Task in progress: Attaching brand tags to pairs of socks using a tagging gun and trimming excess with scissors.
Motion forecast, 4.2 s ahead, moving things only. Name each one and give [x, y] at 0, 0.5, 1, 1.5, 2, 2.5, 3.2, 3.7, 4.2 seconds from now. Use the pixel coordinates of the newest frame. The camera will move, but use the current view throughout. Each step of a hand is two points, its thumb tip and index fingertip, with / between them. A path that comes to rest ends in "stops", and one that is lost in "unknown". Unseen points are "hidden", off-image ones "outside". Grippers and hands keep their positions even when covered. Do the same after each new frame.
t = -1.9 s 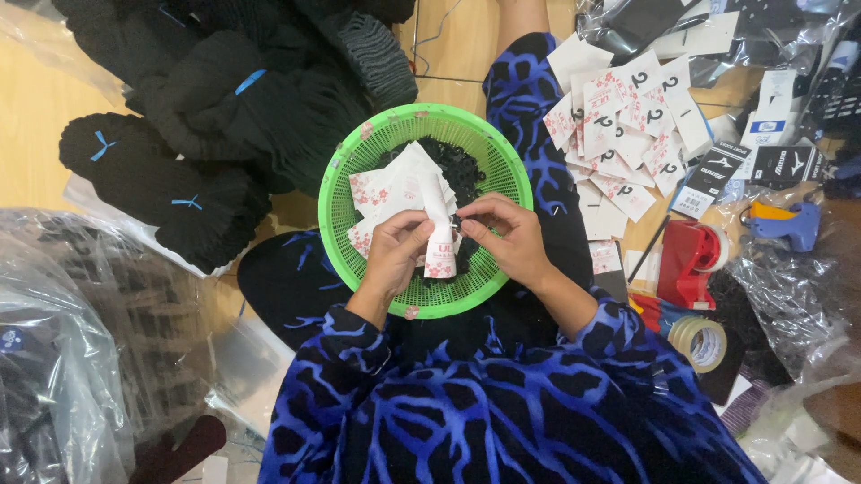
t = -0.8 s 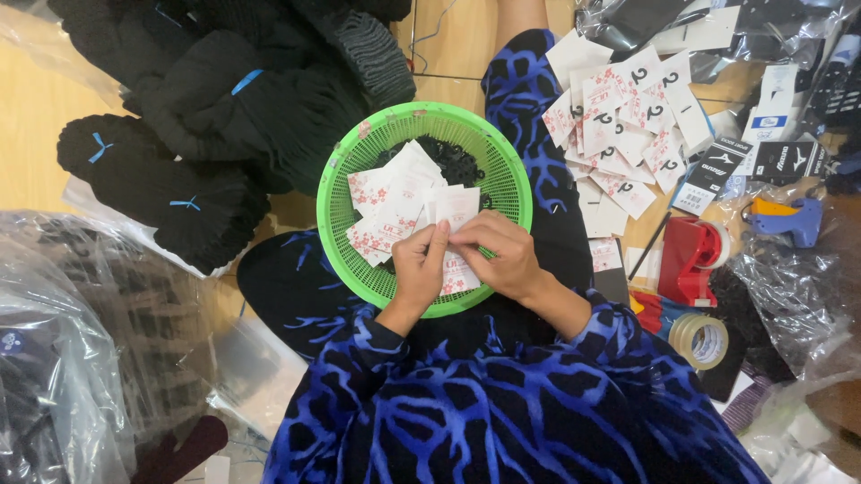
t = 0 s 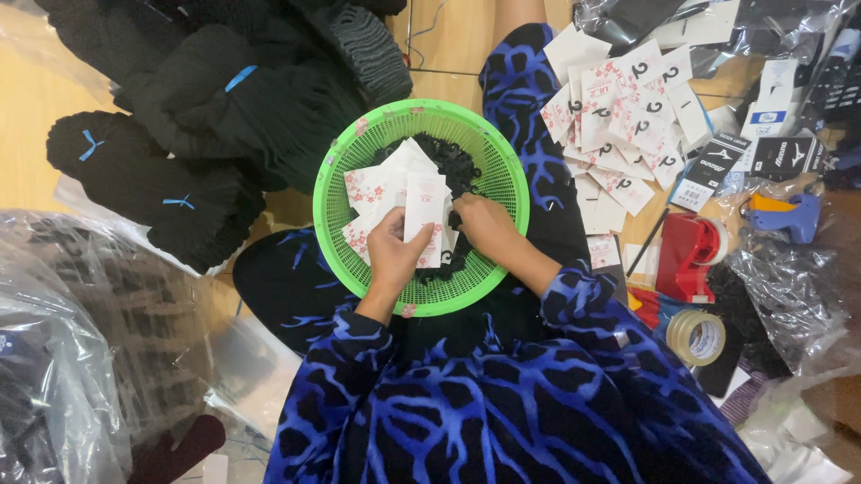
white floral brand tag: [425, 221] [412, 215] [446, 216] [463, 228] [614, 130] stops
white floral brand tag: hidden hidden hidden hidden [398, 199] [438, 224] [446, 237] [441, 231] [454, 236]
left hand: [435, 227]/[426, 215] [404, 215]/[408, 220] [436, 222]/[444, 216] [439, 226]/[449, 205] [413, 230]/[377, 197] [431, 233]/[414, 215] [446, 235]/[447, 224] [437, 233]/[439, 212] [440, 226]/[444, 257]
right hand: [467, 227]/[462, 214] [472, 219]/[467, 210] [453, 226]/[452, 213] [460, 231]/[465, 225] [475, 250]/[470, 234] [467, 219]/[459, 217] [457, 224]/[459, 212] [462, 222]/[465, 213] [452, 235]/[456, 229]

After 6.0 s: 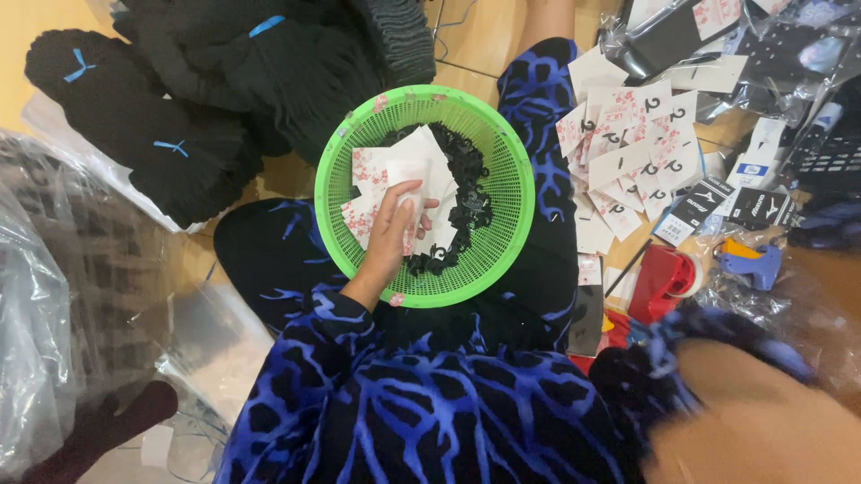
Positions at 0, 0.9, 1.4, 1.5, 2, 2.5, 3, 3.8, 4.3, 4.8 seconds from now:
white floral brand tag: [408, 202] [431, 217] [446, 225] [451, 230] [608, 129] [625, 111] stops
white floral brand tag: hidden hidden hidden hidden [410, 188] [421, 205] [448, 208] [595, 123] [609, 72] [609, 72]
left hand: [415, 210]/[418, 180] [423, 205]/[420, 240] [440, 215]/[438, 244] [440, 218]/[444, 242] [420, 208]/[423, 184] [412, 207]/[417, 207] [438, 212]/[445, 212] [432, 209]/[417, 202] [415, 217]/[404, 187] [417, 202]/[412, 201]

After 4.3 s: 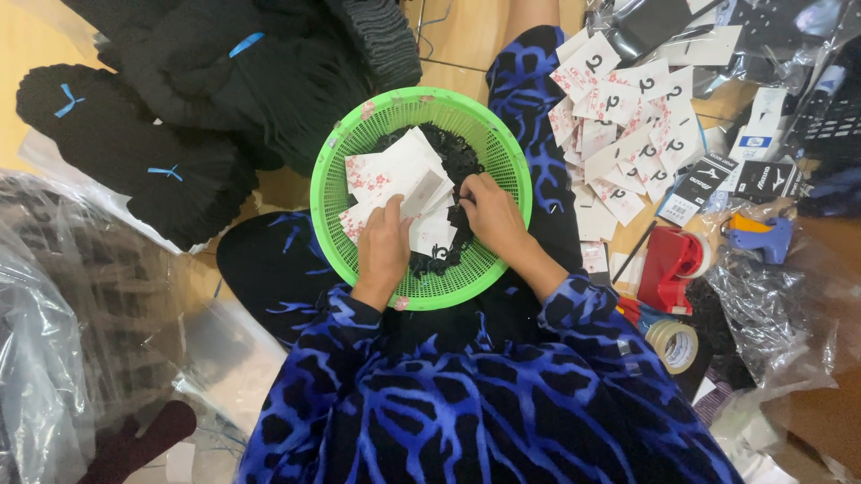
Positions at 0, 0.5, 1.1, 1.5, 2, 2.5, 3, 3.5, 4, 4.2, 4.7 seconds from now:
white floral brand tag: [420, 196] [425, 206] [449, 219] [435, 223] [446, 221] [467, 226] [613, 104] stops
white floral brand tag: hidden hidden hidden hidden hidden hidden [418, 215] [416, 208] [445, 217] [450, 229] [460, 233]
left hand: [413, 225]/[400, 197] [414, 210]/[409, 210] [438, 210]/[437, 211] [439, 206]/[429, 176] [430, 201]/[430, 241] [444, 209]/[443, 236] [396, 201]/[413, 195] [411, 198]/[405, 179] [434, 211]/[439, 242] [439, 218]/[433, 252] [445, 223]/[453, 242]
right hand: [465, 203]/[466, 195] [452, 209]/[451, 202] [456, 202]/[463, 185] [447, 212]/[455, 195] [456, 227]/[460, 218] [476, 217]/[480, 216] [473, 196]/[468, 197] [481, 208]/[477, 202] [453, 226]/[451, 219] [457, 227]/[455, 228] [461, 233]/[460, 235]

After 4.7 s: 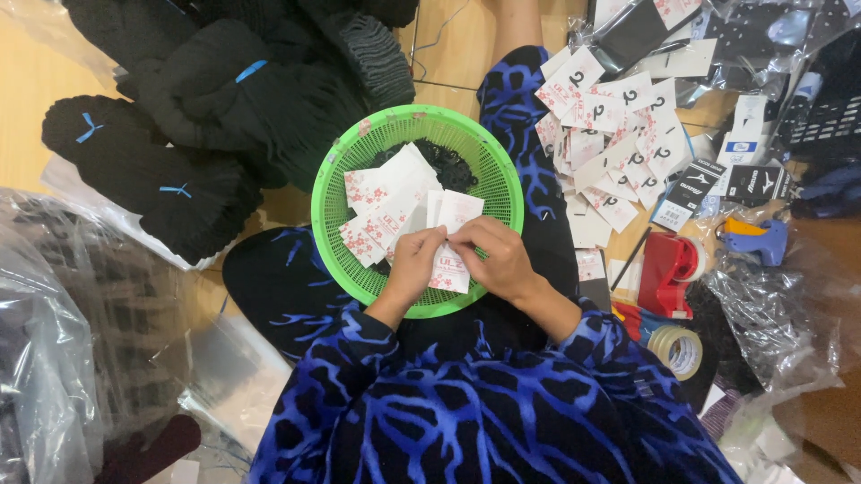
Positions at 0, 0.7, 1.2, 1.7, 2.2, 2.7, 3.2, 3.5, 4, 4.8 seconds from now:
white floral brand tag: [456, 242] [614, 139] [614, 139] [614, 139] [614, 139] [614, 139] hidden hidden hidden hidden
white floral brand tag: hidden [421, 229] [418, 222] [420, 224] [442, 223] [457, 238] [574, 102] stops
white floral brand tag: hidden hidden hidden hidden hidden hidden [424, 217] [414, 231] [434, 230] [444, 237]
left hand: [440, 233]/[449, 251] [422, 235]/[390, 183] [416, 223]/[410, 214] [413, 225]/[415, 228] [433, 230]/[443, 225] [437, 230]/[451, 215] [416, 238]/[404, 224] [414, 231]/[411, 230] [431, 225]/[437, 226] [427, 227]/[442, 244]
right hand: [455, 242]/[454, 243] [470, 224]/[463, 216] [470, 228]/[468, 224] [465, 222]/[462, 220] [445, 231]/[448, 217] [461, 240]/[468, 235] [468, 241]/[465, 231] [472, 224]/[465, 221] [454, 224]/[449, 210] [446, 237]/[448, 231]

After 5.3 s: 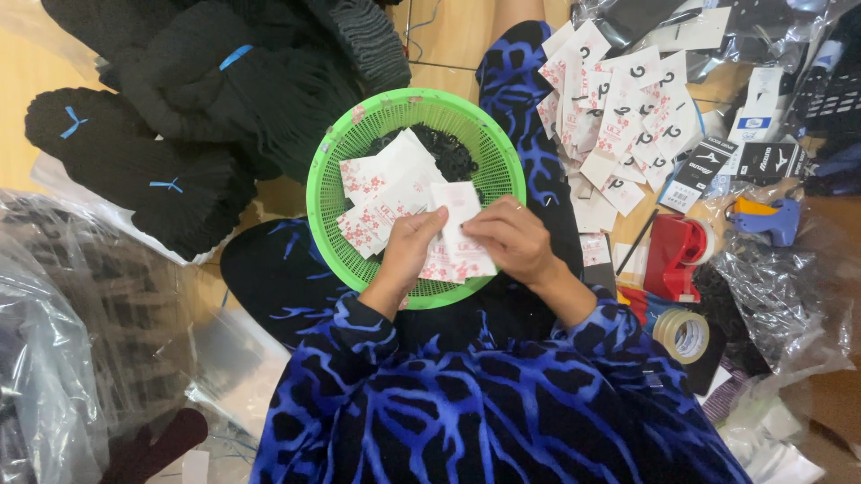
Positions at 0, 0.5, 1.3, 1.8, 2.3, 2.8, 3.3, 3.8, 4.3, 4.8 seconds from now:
green plastic basket: [416, 199] [416, 199] [416, 199] [416, 199] [416, 199] [416, 199] [416, 199] [416, 199] [431, 205] [744, 44]
white floral brand tag: [464, 230] [624, 116] [624, 116] [624, 116] hidden hidden hidden hidden hidden hidden
white floral brand tag: hidden [423, 216] [449, 221] [453, 234] [646, 70] [646, 70] [646, 70] [646, 70] [646, 70] hidden
white floral brand tag: hidden hidden hidden hidden [433, 217] [437, 214] [452, 216] [541, 173] [600, 114] hidden
left hand: [442, 218]/[450, 226] [408, 209]/[416, 204] [431, 217]/[446, 226] [438, 222]/[448, 229] [437, 225]/[409, 183] [431, 215]/[434, 219] [442, 223]/[449, 211] [423, 205]/[429, 182] [318, 189]/[319, 182] [334, 188]/[294, 175]
right hand: [474, 221]/[472, 224] [471, 216]/[467, 216] [442, 230]/[445, 212] [458, 229]/[457, 233] [469, 225]/[460, 217] [467, 212]/[458, 203] [454, 216]/[457, 214] [536, 188]/[542, 187] [522, 238]/[523, 236] [763, 128]/[762, 122]

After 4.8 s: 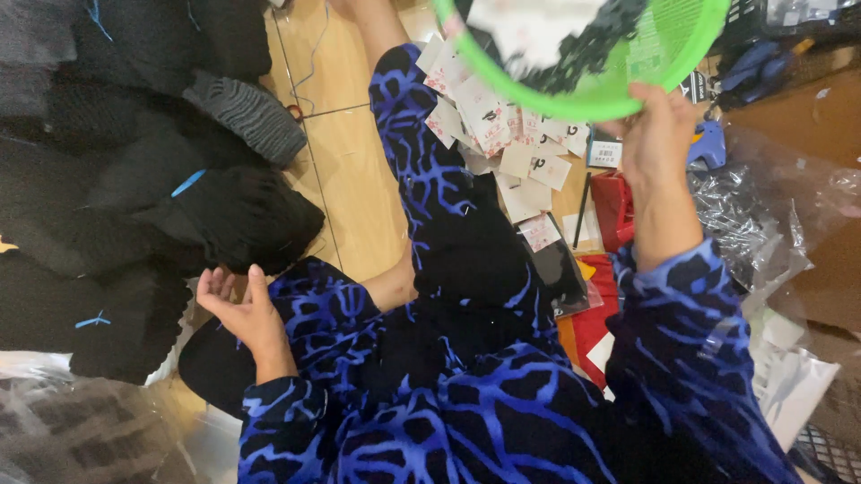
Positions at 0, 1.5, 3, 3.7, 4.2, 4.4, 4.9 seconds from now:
green plastic basket: [581, 20] hidden outside stops
black sock bundle with blue ties: [209, 208] [370, 280] [355, 275] [362, 274] [376, 271] stops
red-handled scissors: [293, 113] [293, 113] [300, 230] [410, 259] [407, 266] [399, 257] [387, 253]
packaged black socks with floral label: [554, 262] [571, 278] [569, 263] stops
left hand: [254, 271]/[209, 273] [356, 290]/[344, 284] [313, 242]/[297, 262] [357, 232]/[354, 219] [357, 238]/[353, 225] [354, 248]/[344, 243] [354, 241]/[342, 241]
right hand: [635, 89]/[635, 81] [586, 287]/[611, 267] [376, 215]/[370, 196] [417, 265]/[413, 242] [426, 283]/[413, 255] [421, 268]/[405, 253] [405, 263]/[396, 245]

